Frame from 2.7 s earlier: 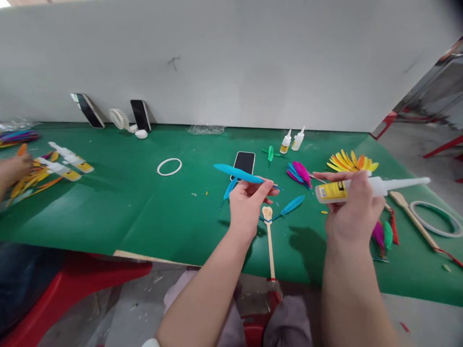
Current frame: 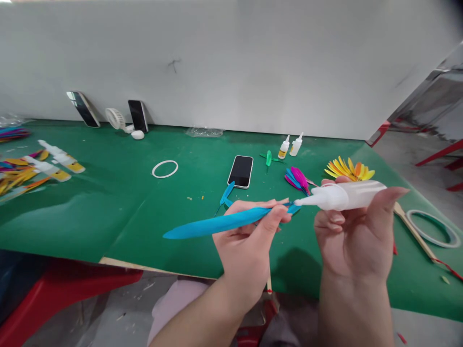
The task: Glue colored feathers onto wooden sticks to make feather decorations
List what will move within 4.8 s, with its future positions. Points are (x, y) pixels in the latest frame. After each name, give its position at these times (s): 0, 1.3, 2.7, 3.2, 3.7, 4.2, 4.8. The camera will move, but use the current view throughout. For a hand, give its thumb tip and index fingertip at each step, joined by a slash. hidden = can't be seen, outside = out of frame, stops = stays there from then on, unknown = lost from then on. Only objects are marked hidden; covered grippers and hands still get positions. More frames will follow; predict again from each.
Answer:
long blue feather: (226, 223) (196, 213) (172, 237) (169, 242) (172, 256) (171, 257) (174, 254)
glue bottle with yellow label: (346, 196) (346, 210) (283, 213) (277, 209) (276, 206) stops
left hand: (282, 204)/(276, 207) (250, 192)/(248, 194) (236, 197)/(231, 201) (235, 197)/(230, 202) (237, 202)/(232, 206) stops
right hand: (403, 186)/(341, 182) (353, 216)/(351, 189) (265, 224)/(270, 206) (276, 220)/(262, 202) (270, 219)/(266, 202) (274, 217)/(266, 193) (278, 211)/(270, 197)

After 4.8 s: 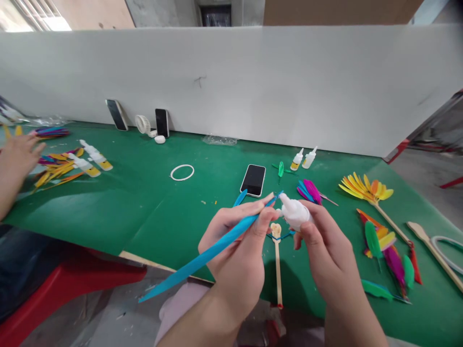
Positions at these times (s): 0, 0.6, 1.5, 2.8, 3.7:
long blue feather: (214, 251) (214, 250) (216, 254) (212, 255) (193, 222)
glue bottle with yellow label: (297, 214) (299, 215) (300, 217) (299, 212) (317, 216)
left hand: (268, 211)/(263, 213) (267, 209)/(261, 213) (268, 211)/(264, 211) (263, 205)/(256, 208) (242, 193)/(240, 197)
right hand: (299, 223)/(290, 208) (291, 226)/(296, 208) (296, 229)/(293, 206) (294, 228)/(301, 198) (299, 224)/(325, 203)

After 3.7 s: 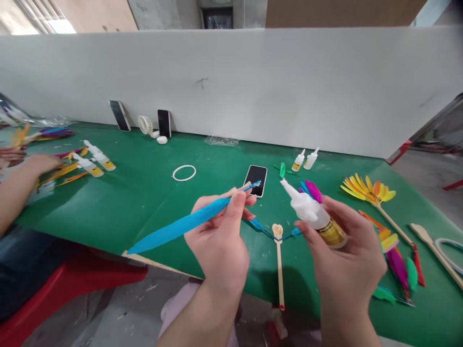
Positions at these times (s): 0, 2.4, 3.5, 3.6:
long blue feather: (193, 221) (242, 213) (242, 214) (243, 217)
glue bottle with yellow label: (317, 216) (407, 239) (430, 242) (432, 242)
left hand: (242, 192)/(239, 196) (296, 212)/(293, 215) stops
right hand: (299, 223)/(325, 203) (392, 243)/(433, 212) unknown

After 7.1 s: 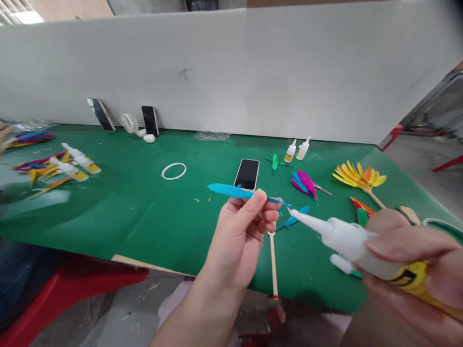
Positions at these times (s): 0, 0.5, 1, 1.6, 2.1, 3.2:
long blue feather: (244, 194) (228, 199) (223, 201) (221, 204) (223, 205) (217, 225)
glue bottle with yellow label: hidden (392, 238) (388, 237) (388, 234) (387, 225) (343, 209)
left hand: (265, 192)/(263, 198) (271, 197)/(267, 204) (270, 199)/(268, 203) (270, 201)/(268, 204) (273, 201)/(270, 206) (284, 215)/(277, 219)

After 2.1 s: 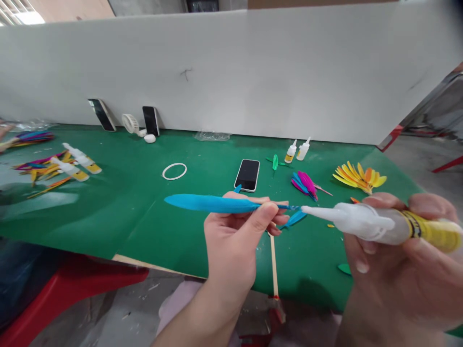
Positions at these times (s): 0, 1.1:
long blue feather: (224, 205) (218, 224)
glue bottle with yellow label: (387, 226) (343, 210)
left hand: (274, 201)/(272, 206) (285, 215)/(278, 219)
right hand: (410, 237)/(426, 217) (368, 210)/(352, 192)

